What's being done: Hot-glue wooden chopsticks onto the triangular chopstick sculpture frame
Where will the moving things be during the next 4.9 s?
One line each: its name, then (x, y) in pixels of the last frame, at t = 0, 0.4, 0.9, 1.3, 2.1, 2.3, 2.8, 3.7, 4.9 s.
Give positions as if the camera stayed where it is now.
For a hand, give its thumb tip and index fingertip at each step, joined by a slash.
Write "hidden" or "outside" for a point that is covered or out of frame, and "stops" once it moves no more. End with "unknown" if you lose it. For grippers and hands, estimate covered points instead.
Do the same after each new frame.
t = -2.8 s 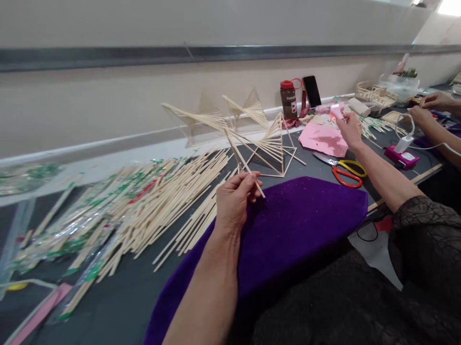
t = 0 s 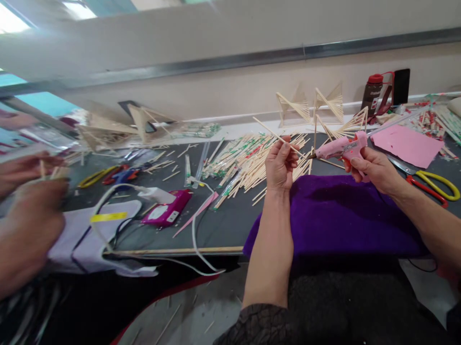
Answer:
right hand: (348, 159)/(348, 165) (347, 160)/(350, 165) (347, 160)/(347, 166) (345, 165)/(340, 165) (346, 163)/(351, 168) (346, 164)/(349, 167) (345, 166)/(350, 171) (344, 167)/(345, 174) (344, 167)/(348, 174)

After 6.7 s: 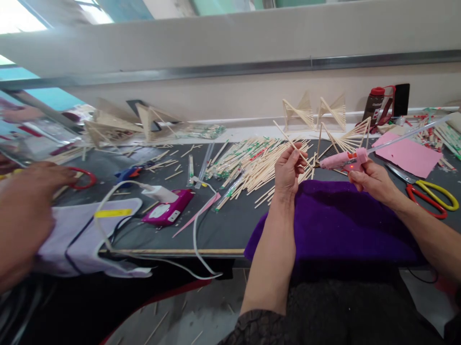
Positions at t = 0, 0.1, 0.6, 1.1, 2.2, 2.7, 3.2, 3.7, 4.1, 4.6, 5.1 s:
wooden chopstick: (291, 142) (291, 143) (292, 143) (293, 144) (297, 145) (293, 145) (290, 147) (293, 145) (293, 146) (294, 147) (317, 156)
pink hot glue gun: (349, 160) (350, 160) (350, 160) (349, 160) (348, 162) (348, 162) (351, 158) (348, 163) (347, 164) (347, 164) (368, 145)
left hand: (301, 148)/(302, 145) (301, 147)/(301, 145) (302, 148)/(302, 146) (303, 149)/(303, 146) (305, 151)/(305, 148) (302, 150)/(302, 147) (297, 148)/(297, 147) (302, 150)/(301, 148) (302, 150)/(301, 148) (302, 149)/(302, 148) (322, 161)/(321, 159)
right hand: (348, 173)/(352, 180) (348, 173)/(352, 179) (348, 173)/(352, 181) (348, 173)/(349, 179) (347, 174)/(349, 181) (346, 175)/(349, 182) (350, 174)/(344, 175) (346, 178)/(352, 189) (345, 179)/(353, 188) (346, 178)/(351, 187) (363, 160)/(360, 165)

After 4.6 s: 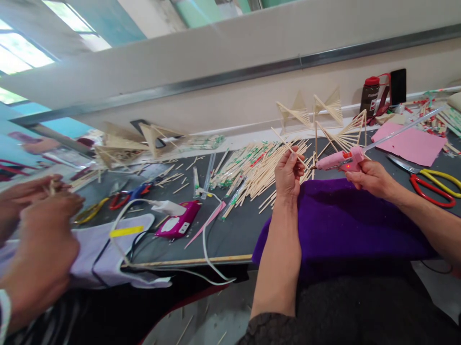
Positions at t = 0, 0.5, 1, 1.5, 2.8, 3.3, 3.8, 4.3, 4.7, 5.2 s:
wooden chopstick: (290, 149) (313, 155) (325, 162) (326, 163) (327, 163) (326, 163) (326, 163) (324, 160) (325, 166) (326, 166)
pink hot glue gun: (345, 160) (363, 139) (376, 130) (374, 131) (374, 132) (375, 131) (374, 131) (384, 123) (375, 130) (373, 132)
left hand: (298, 150)/(298, 148) (319, 160)/(319, 157) (330, 171)/(331, 166) (331, 171)/(332, 167) (331, 170)/(332, 166) (331, 170)/(332, 167) (331, 170)/(332, 166) (330, 168)/(329, 161) (330, 166)/(332, 166) (330, 166)/(332, 167)
right hand: (344, 175)/(351, 183) (360, 155)/(358, 161) (369, 145)/(367, 147) (368, 146)/(368, 150) (366, 146)/(368, 149) (367, 145)/(368, 147) (367, 145)/(368, 149) (380, 139)/(372, 139) (370, 145)/(366, 146) (369, 143)/(369, 156)

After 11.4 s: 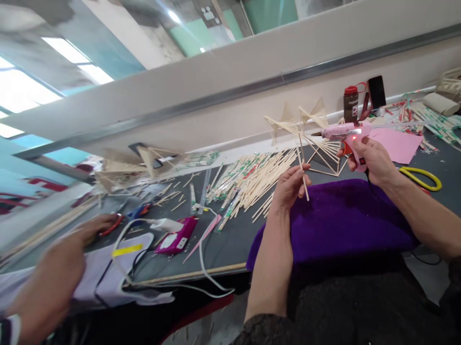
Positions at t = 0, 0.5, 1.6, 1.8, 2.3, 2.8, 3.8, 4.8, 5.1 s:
wooden chopstick: (303, 173) (306, 173) (307, 173) (304, 176) (308, 176) (304, 173) (307, 168) (324, 130) (320, 138)
pink hot glue gun: (351, 133) (346, 139) (343, 139) (355, 124) (390, 133) (391, 136) (392, 140) stops
left hand: (304, 170)/(310, 167) (309, 174)/(315, 170) (310, 174)/(315, 171) (307, 172)/(310, 168) (310, 172)/(313, 168) (306, 168)/(310, 164) (312, 169)/(311, 170) (302, 153)/(298, 144) (303, 153)/(297, 144)
right hand: (349, 138)/(345, 146) (343, 148)/(342, 158) (340, 148)/(343, 161) (356, 127)/(356, 136) (393, 129)/(392, 131) unknown

